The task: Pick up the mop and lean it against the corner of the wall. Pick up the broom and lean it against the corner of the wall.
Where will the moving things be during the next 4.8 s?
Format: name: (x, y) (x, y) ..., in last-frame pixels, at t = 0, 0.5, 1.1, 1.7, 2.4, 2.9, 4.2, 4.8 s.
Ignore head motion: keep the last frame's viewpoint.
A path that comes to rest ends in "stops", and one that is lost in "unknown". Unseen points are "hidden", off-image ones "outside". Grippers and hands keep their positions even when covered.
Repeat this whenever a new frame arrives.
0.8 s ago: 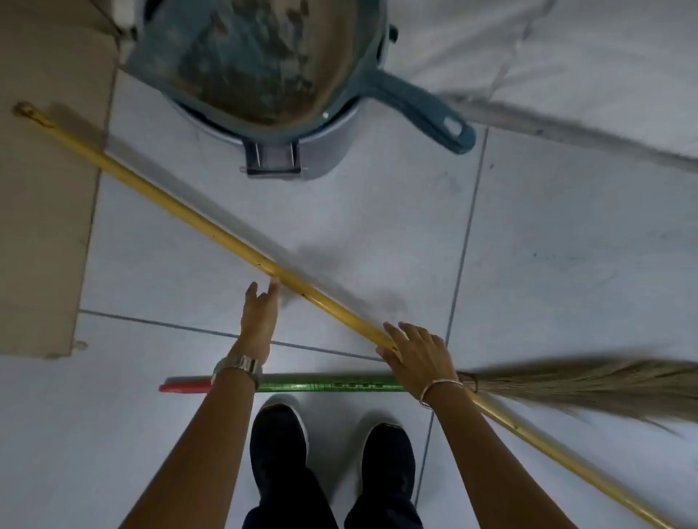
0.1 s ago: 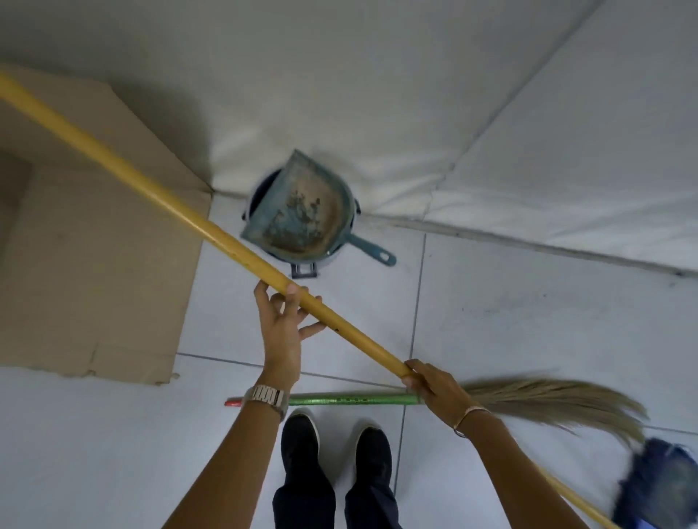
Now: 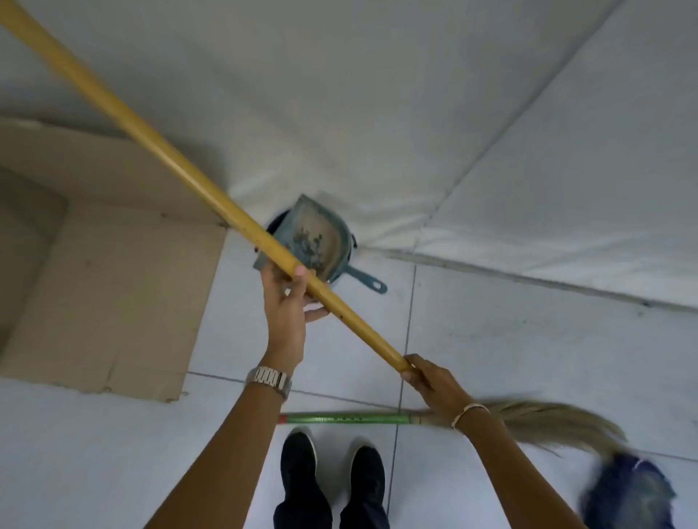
blue flat mop with yellow handle: (399, 363) hidden hidden hidden hidden outside outside outside
grass broom with red and green handle: (412, 418) (412, 418) (412, 418) (412, 418) (412, 418) (412, 418) (412, 418) (395, 419)

